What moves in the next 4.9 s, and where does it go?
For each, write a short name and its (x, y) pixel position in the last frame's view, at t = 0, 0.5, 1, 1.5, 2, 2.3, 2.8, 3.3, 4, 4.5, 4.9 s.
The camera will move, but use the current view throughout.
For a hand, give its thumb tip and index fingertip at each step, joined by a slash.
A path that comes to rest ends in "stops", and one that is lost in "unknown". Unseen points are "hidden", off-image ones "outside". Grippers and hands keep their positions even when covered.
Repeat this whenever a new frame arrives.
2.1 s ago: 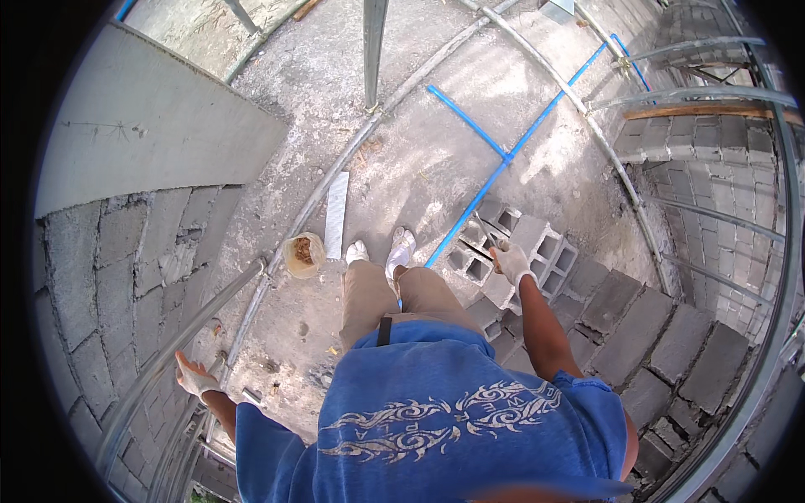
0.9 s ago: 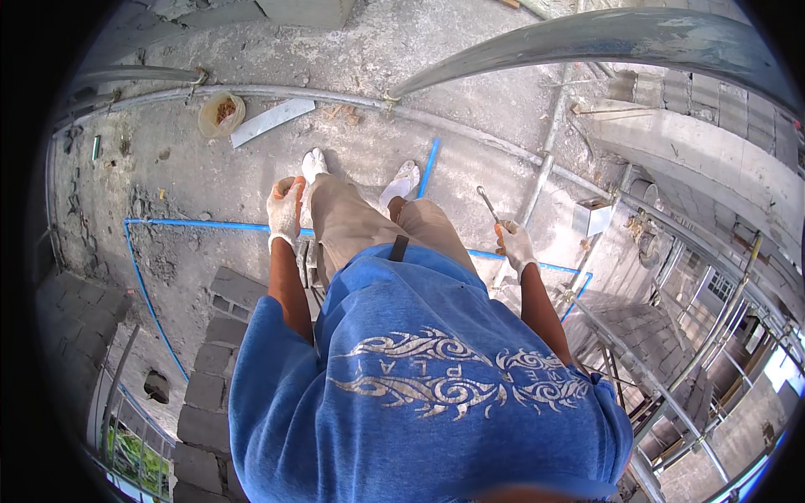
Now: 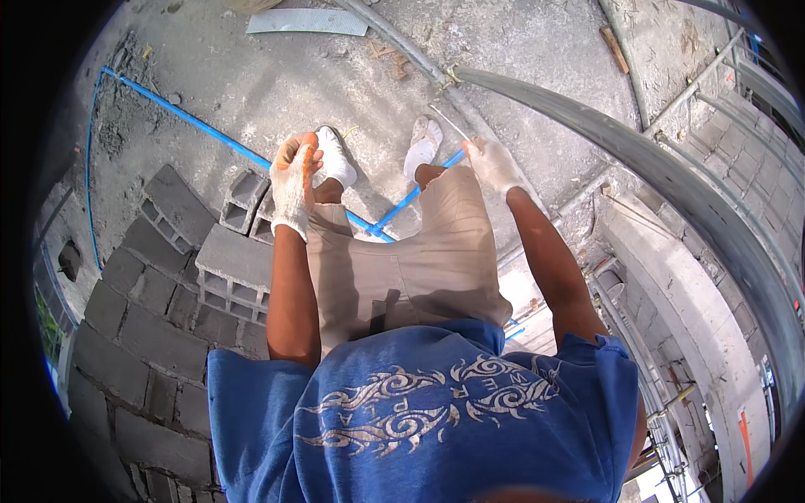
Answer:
silver metal wrench: (454, 127) (456, 115) (454, 115) (458, 115) (459, 115) (459, 114) (460, 114) (458, 113) (460, 113) (466, 119) (458, 110)
left hand: (314, 140)/(313, 138) (428, 95)/(428, 96) (439, 100)/(437, 99) (441, 101)/(440, 99) (442, 99)/(441, 98) (443, 97)/(442, 98) (443, 97)/(442, 96) (441, 96)/(439, 95) (444, 98)/(445, 98) stops
right hand: (465, 147)/(469, 151) (462, 128)/(460, 134) (460, 130)/(462, 126) (466, 132)/(471, 127) (465, 129)/(470, 126) (464, 127)/(468, 123) (464, 128)/(468, 125) (464, 126)/(469, 123) (464, 120)/(472, 131) (512, 136)/(492, 130) (470, 116)/(470, 124)

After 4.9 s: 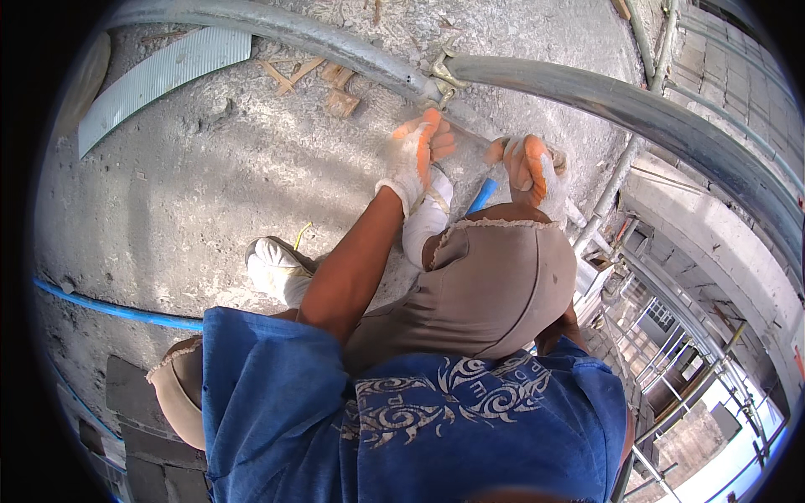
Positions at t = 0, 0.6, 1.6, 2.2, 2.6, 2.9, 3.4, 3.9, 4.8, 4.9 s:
silver metal wrench: (475, 137) hidden (435, 139) (450, 138) (454, 140) (449, 141) (454, 133) (459, 133) (464, 129) (468, 134)
left hand: (432, 112)/(438, 120) (413, 118)/(416, 114) (396, 125)/(411, 126) (409, 116)/(405, 111) (408, 120)/(409, 116) (404, 122)/(405, 120) (415, 120)/(410, 112) (421, 111)/(412, 105) (427, 110)/(423, 104) (425, 112)/(420, 105)
right hand: (512, 149)/(511, 162) (267, 105)/(311, 92) (492, 121)/(462, 121) (466, 161)/(462, 157) (476, 163)/(474, 154) (471, 164)/(467, 157) (475, 156)/(471, 150) (478, 155)/(474, 147) (487, 149)/(493, 163) (496, 157)/(495, 163)

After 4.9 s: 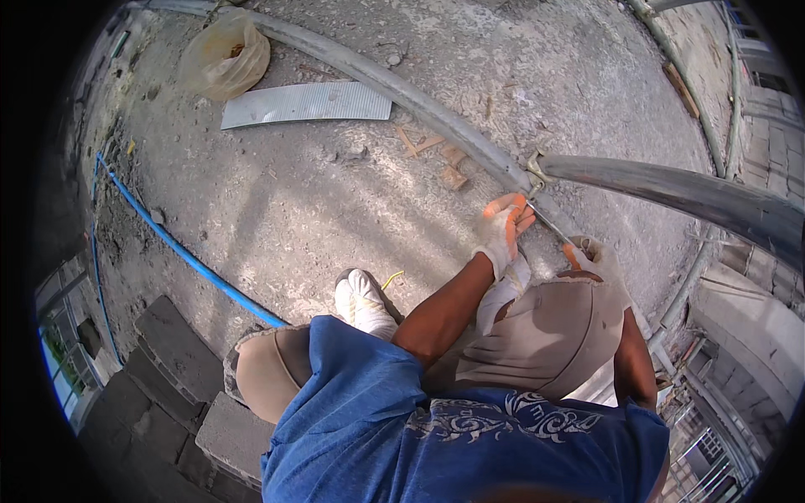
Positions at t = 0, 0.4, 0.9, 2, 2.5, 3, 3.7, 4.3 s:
silver metal wrench: (552, 226) (552, 227) hidden hidden hidden hidden hidden (498, 202)
left hand: (519, 201)/(515, 196) (517, 203)/(517, 199) (485, 209)/(481, 208) (482, 195)/(480, 187) (486, 186)/(482, 178) (489, 195)/(485, 186) (494, 207)/(491, 197) (485, 214)/(488, 206)
right hand: (573, 250)/(571, 256) (608, 273)/(583, 263) (392, 169)/(412, 162) (426, 172)/(414, 163) (434, 178)/(418, 167) (423, 168)/(419, 155) (419, 196)/(423, 187) (524, 201)/(519, 186)

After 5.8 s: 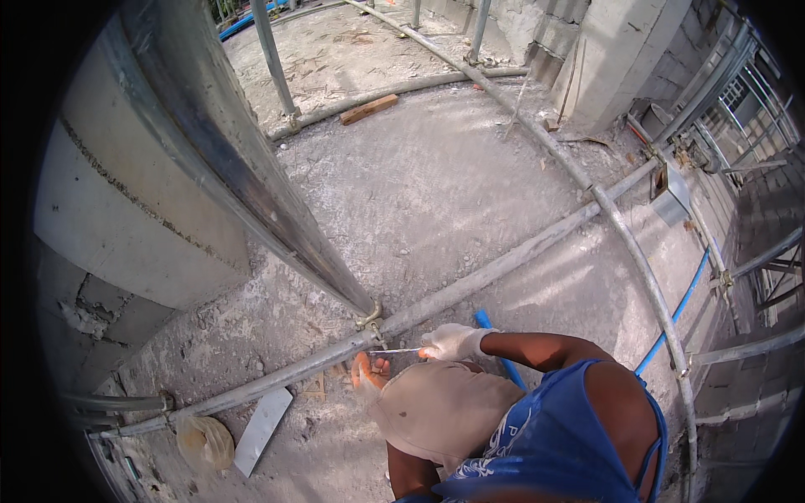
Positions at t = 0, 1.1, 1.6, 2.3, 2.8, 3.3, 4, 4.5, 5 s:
silver metal wrench: (402, 351) (422, 326) (423, 323) (418, 321) (367, 349) (347, 361) (323, 375) (365, 354) (365, 353)
left hand: (353, 360)/(359, 357) (384, 344)/(390, 338) (392, 341)/(390, 337) (388, 337)/(392, 333) (399, 350)/(403, 348) (408, 345)/(396, 338) (371, 349)/(374, 347) (362, 349)/(374, 346) (357, 351)/(371, 349)
right hand: (420, 355)/(430, 349) (450, 322)/(455, 321) (449, 318)/(451, 317) (434, 318)/(443, 315) (333, 390)/(314, 378) (330, 399)/(322, 390) (332, 383)/(332, 377) (388, 333)/(386, 327) (407, 336)/(406, 326)

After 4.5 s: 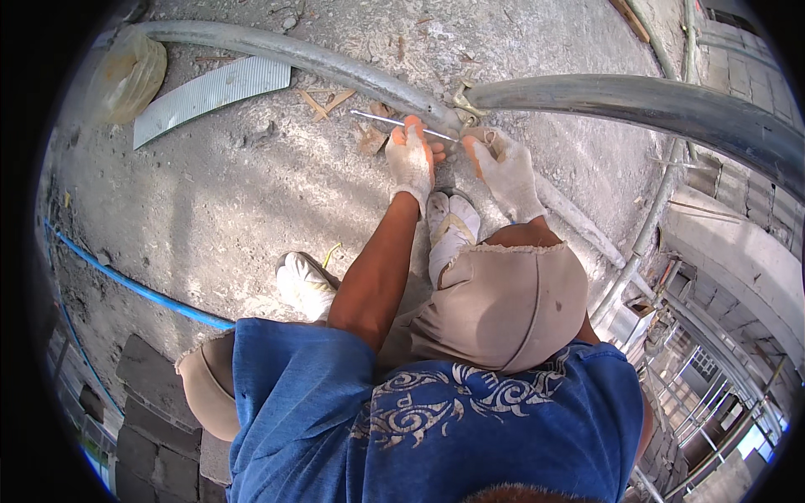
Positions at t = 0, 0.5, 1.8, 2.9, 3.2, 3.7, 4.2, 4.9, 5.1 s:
silver metal wrench: (402, 123) (405, 123) (526, 165) (495, 168) (498, 168) (430, 123) (420, 137) (361, 106) (349, 159)
left hand: (410, 118)/(418, 127) (404, 113)/(413, 126) (481, 169)/(482, 148) (450, 145)/(445, 137) (452, 148)/(447, 139) (352, 112)/(357, 105) (200, 114)/(213, 113) (234, 89)/(245, 90) (243, 87)/(251, 85)
right hand: (468, 142)/(467, 133) (465, 160)/(468, 150) (510, 168)/(512, 149) (522, 190)/(520, 184) (520, 186)/(520, 181) (390, 135)/(391, 108) (356, 138)/(341, 113) (378, 128)/(371, 116) (369, 162)/(365, 151)

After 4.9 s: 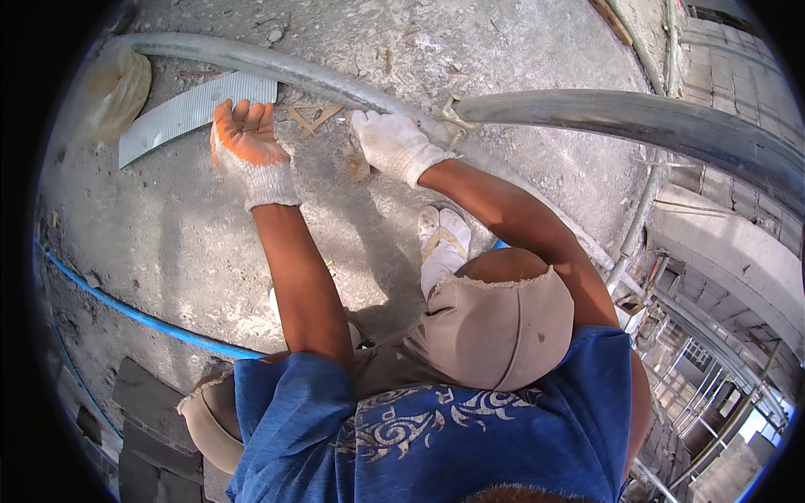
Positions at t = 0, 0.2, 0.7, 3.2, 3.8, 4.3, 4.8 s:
silver metal wrench: (348, 121) (338, 176) (506, 186) (471, 182) (484, 169) (408, 158) (362, 216)
left hand: (220, 106)/(230, 107) (229, 104)/(236, 102) (414, 155)/(416, 169) (444, 172)/(434, 153) (426, 155)/(424, 148) (187, 155)/(193, 159) (293, 74)/(288, 66)
right hand: (366, 143)/(358, 131) (358, 179)/(354, 167) (514, 189)/(510, 172) (493, 209)/(489, 208) (495, 162)/(511, 137) (336, 170)/(321, 147) (357, 225)/(339, 210)

